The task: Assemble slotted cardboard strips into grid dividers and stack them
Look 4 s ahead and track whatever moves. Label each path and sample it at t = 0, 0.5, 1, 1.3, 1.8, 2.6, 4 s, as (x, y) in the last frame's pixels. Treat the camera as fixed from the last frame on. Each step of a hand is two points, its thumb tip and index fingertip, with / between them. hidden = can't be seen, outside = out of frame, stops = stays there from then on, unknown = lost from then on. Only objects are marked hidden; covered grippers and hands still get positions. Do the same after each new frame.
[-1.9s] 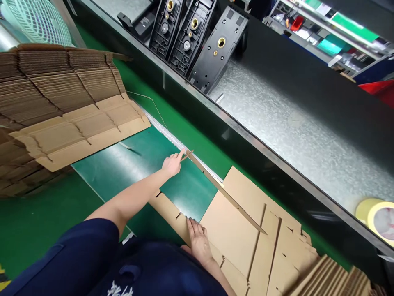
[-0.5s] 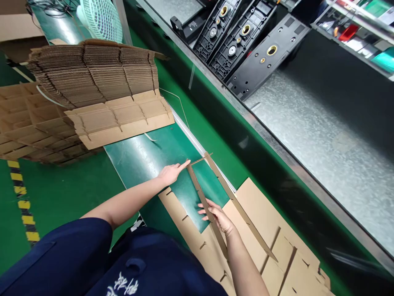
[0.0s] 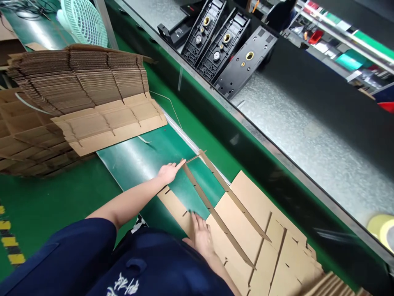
short slotted cardboard strip: (181, 165) (170, 172) stops
long slotted cardboard strip: (198, 237) (188, 229) (188, 218) (190, 221) (196, 226) stops
long slotted cardboard strip: hidden (181, 244) (181, 244) (181, 244) (183, 246) (157, 244) (160, 239)
left hand: (173, 171)/(184, 159) (151, 184)/(155, 172) (146, 184)/(159, 171) (145, 185)/(158, 169) (147, 185)/(160, 171) (126, 198)/(127, 182) (130, 195)/(140, 182)
right hand: (188, 235)/(192, 215) (186, 232)/(184, 215) (182, 212)/(180, 203) (179, 207)/(178, 201) (172, 242)/(177, 224) (157, 230)/(158, 221) (161, 230)/(157, 219)

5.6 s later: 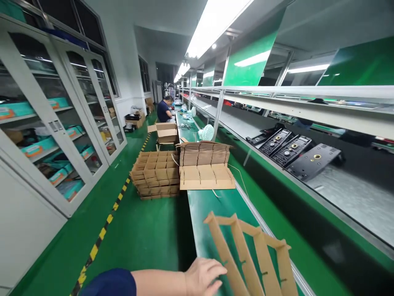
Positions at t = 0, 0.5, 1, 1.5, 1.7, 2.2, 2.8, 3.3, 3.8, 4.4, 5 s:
short slotted cardboard strip: (245, 228) (231, 211) (226, 221) (229, 223) stops
long slotted cardboard strip: hidden hidden outside outside (323, 295) (312, 277) stops
long slotted cardboard strip: hidden hidden outside outside outside outside (287, 288) stops
long slotted cardboard strip: (226, 257) (237, 295) outside outside outside outside outside outside outside (214, 295) (211, 295)
short slotted cardboard strip: hidden hidden hidden hidden hidden hidden hidden (208, 186) (212, 192) hidden outside
left hand: (220, 293)/(229, 276) (204, 244)/(206, 230) (217, 252)/(215, 252) (219, 261)/(216, 264) (218, 264)/(215, 266) (216, 268)/(214, 271) (219, 270)/(216, 270) (196, 194)/(198, 187) (201, 201)/(202, 193) outside outside

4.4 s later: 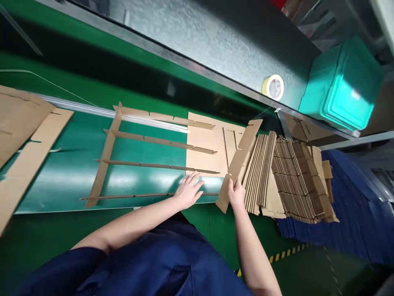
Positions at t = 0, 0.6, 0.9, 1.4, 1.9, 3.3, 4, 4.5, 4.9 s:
long slotted cardboard strip: (165, 118) (165, 118) (165, 118) (165, 118) (165, 118) (165, 118) (174, 121) stops
long slotted cardboard strip: (161, 141) (161, 141) (161, 141) (161, 141) (161, 141) (179, 136) (193, 131) stops
long slotted cardboard strip: (159, 165) (159, 165) (159, 165) (159, 165) (167, 168) (169, 159) stops
long slotted cardboard strip: (151, 195) (149, 197) (151, 197) (155, 196) (128, 198) stops
short slotted cardboard strip: (239, 163) (227, 158) (220, 159) (220, 159) (220, 161) (215, 159) stops
left hand: (201, 192)/(203, 184) (198, 198)/(208, 194) (198, 198)/(208, 194) (203, 198)/(207, 194) (210, 174)/(212, 173) (209, 151)/(218, 147) (204, 131)/(209, 130) stops
right hand: (229, 179)/(229, 182) (224, 175)/(223, 177) (219, 176)/(219, 178) (218, 175)/(219, 177) (219, 177)/(223, 171) (217, 177)/(219, 171) (218, 177)/(219, 173) stops

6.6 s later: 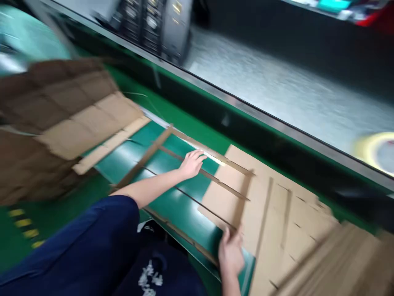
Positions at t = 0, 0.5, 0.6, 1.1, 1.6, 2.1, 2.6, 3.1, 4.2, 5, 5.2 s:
long slotted cardboard strip: (211, 152) (197, 146) stops
short slotted cardboard strip: (239, 210) (235, 210) (235, 210) (229, 209) stops
short slotted cardboard strip: (113, 143) (108, 138) (107, 138) (112, 126) (236, 208) (214, 195) (210, 194) (209, 194) (206, 198) (195, 192) (184, 191)
short slotted cardboard strip: hidden hidden hidden hidden hidden hidden hidden hidden hidden (86, 128) (92, 135)
left hand: (200, 162)/(205, 156) (108, 150)/(103, 143) (106, 150)/(102, 143) (115, 149)/(118, 141) (167, 210)/(174, 193) (168, 212)/(175, 196) (167, 212)/(175, 197) (167, 212)/(176, 196) (168, 213)/(176, 197) (106, 146)/(109, 137) (85, 148)/(85, 138)

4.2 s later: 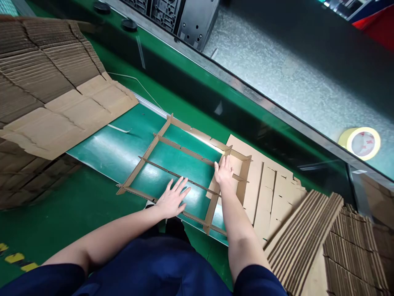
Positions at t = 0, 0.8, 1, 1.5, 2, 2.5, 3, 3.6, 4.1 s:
short slotted cardboard strip: (217, 186) (212, 182) (204, 183) (203, 180) stops
short slotted cardboard strip: hidden (77, 121) (83, 128) (116, 121) (201, 173) (193, 171) (194, 168) (196, 170) (197, 170)
left hand: (186, 203)/(190, 188) (107, 141)/(108, 131) (75, 144)/(71, 132) (107, 144)/(111, 144) (155, 183)/(158, 168) stops
right hand: (217, 161)/(224, 155) (212, 190)/(223, 179) (199, 192)/(209, 182) (148, 184)/(160, 169) (198, 187)/(203, 186) (192, 185)/(197, 182) (193, 186)/(199, 184) stops

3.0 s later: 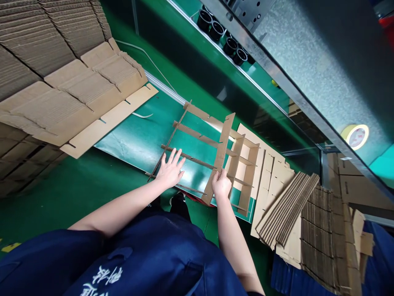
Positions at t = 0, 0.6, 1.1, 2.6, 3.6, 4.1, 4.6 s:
right hand: (219, 173)/(222, 171) (218, 174)/(221, 172) (218, 174)/(222, 173) (219, 160)/(224, 154) (215, 157)/(221, 152) (219, 138)/(224, 135) (216, 160)/(220, 152)

